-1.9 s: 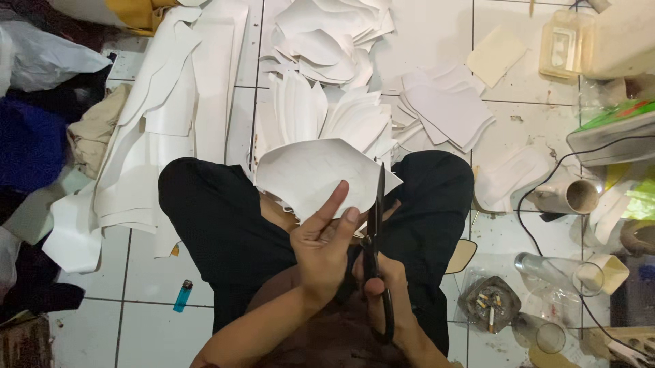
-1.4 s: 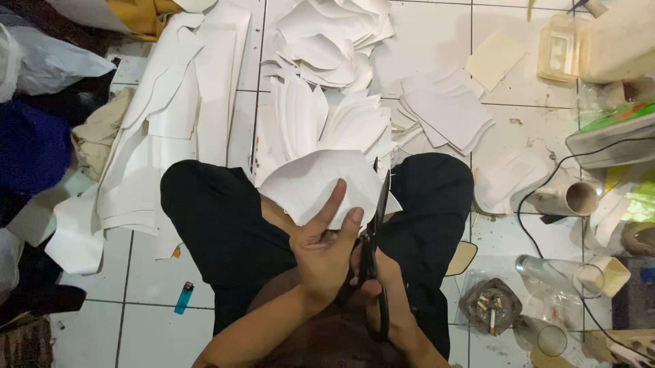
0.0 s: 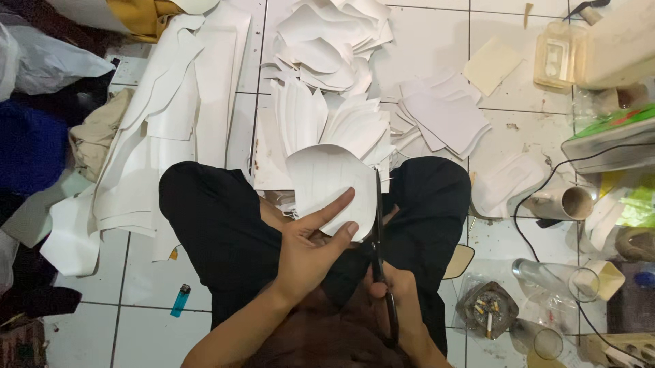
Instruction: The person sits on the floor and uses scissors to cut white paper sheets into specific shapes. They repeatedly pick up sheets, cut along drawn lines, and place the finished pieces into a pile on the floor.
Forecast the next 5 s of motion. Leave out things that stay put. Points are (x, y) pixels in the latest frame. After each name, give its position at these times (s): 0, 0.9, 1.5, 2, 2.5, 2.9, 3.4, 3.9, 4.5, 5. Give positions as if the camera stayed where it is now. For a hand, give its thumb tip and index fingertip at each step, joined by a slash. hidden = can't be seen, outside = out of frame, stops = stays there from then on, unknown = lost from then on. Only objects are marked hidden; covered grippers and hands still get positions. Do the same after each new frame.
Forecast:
large black scissors: (377, 250) (403, 220) (398, 220) (410, 221) (409, 221) (406, 224) (406, 217) (413, 217) (420, 185) (423, 226)
curved white paper cutout: (332, 188) (309, 59) (317, 63) stops
squarish white paper sheet: (172, 112) (172, 112) (172, 112) (172, 112) (172, 112) (172, 112) (174, 107) (170, 96) (330, 193) (346, 218)
left hand: (354, 231)/(350, 197) (330, 90)/(279, 63) (352, 170)/(336, 136) (361, 208)/(375, 184) (366, 240)/(357, 238) (256, 131)/(233, 115) (185, 126)/(152, 124) (170, 118)/(164, 119) (344, 232)/(334, 199) (367, 242)/(353, 221)
right hand: (373, 281)/(374, 293) (392, 239)/(403, 257) (385, 238)/(404, 252) (395, 239)/(408, 248) (392, 240)/(406, 247) (390, 241)/(405, 247) (393, 234)/(406, 243) (397, 235)/(405, 241) (358, 221)/(381, 203) (381, 238)/(393, 240)

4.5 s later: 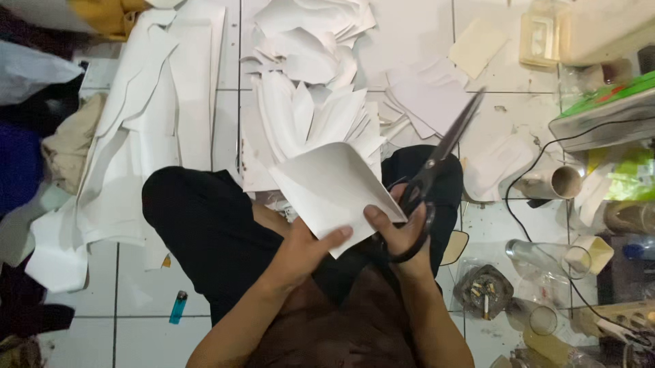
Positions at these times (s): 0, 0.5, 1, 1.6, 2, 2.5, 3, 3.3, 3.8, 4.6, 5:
large black scissors: (425, 179) (427, 220) (366, 270) (373, 269) (374, 268) (379, 261) (378, 260) (380, 262) (383, 258) (384, 262) (368, 253)
squarish white paper sheet: (334, 194) (352, 218) (295, 175) (331, 199) (332, 200) (345, 214) (341, 216) (346, 222) (343, 231) (310, 206) (302, 191)
left hand: (349, 232)/(335, 196) (372, 240)/(355, 216) (315, 211)/(284, 183) (333, 235)/(337, 227) (335, 235)/(339, 223) (344, 245)/(344, 246) (341, 245)/(339, 251) (340, 251)/(345, 239) (335, 260)/(341, 255) (283, 212)/(297, 215) (338, 206)/(322, 186)
right hand: (362, 218)/(384, 198) (385, 234)/(397, 235) (361, 292)/(345, 271) (380, 307)/(358, 285) (366, 296)/(355, 284) (378, 295)/(347, 251) (363, 283)/(367, 294) (371, 287)/(349, 270) (381, 292)/(375, 298) (397, 299)/(381, 307) (370, 281)/(358, 289)

